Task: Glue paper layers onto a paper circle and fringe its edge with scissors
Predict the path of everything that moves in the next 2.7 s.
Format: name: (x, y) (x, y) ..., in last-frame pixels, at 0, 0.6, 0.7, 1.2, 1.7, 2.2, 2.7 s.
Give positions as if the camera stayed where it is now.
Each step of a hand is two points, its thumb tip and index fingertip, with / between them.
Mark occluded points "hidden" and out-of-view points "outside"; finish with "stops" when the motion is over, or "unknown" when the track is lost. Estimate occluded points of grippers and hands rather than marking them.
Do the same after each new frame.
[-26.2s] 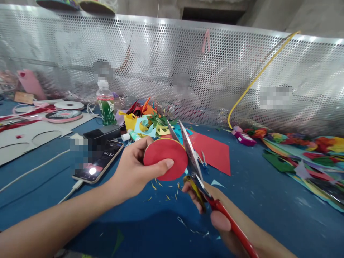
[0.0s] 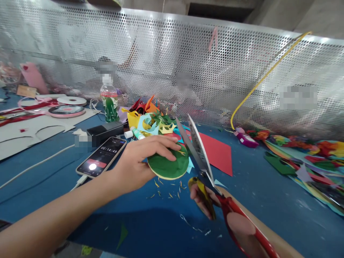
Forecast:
red and green layered paper circle: (168, 161) (173, 157) (173, 159) (154, 174) (141, 185) (140, 181) (140, 181)
scissors with red and yellow handles: (206, 179) (214, 166) (213, 165) (220, 156) (220, 156) (235, 166) (242, 184)
left hand: (173, 161)/(175, 162) (162, 156)/(184, 155) (162, 157)/(181, 156) (153, 157)/(163, 158) (148, 175)/(146, 173) (149, 146)/(149, 140) (196, 166)/(202, 167)
right hand: (228, 209)/(190, 199) (231, 177)/(193, 176) (228, 176)/(193, 176) (221, 160)/(200, 163) (221, 157)/(201, 161) (261, 153)/(211, 179) (233, 169)/(225, 186)

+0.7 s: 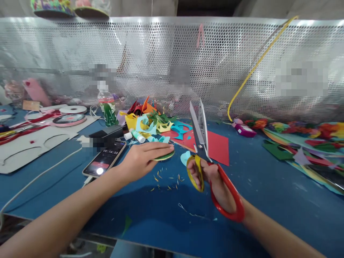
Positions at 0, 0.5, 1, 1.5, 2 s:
red and green layered paper circle: (163, 154) (150, 170) (141, 181) (139, 177) (139, 177)
scissors with red and yellow handles: (204, 156) (211, 148) (211, 148) (221, 155) (226, 170)
left hand: (157, 154)/(174, 151) (150, 155)/(161, 155) (148, 171)/(146, 170) (146, 145)/(147, 139) (186, 158)/(191, 159)
right hand: (215, 165)/(188, 169) (211, 152)/(194, 156) (210, 149)/(195, 155) (243, 141)/(201, 169) (218, 158)/(211, 173)

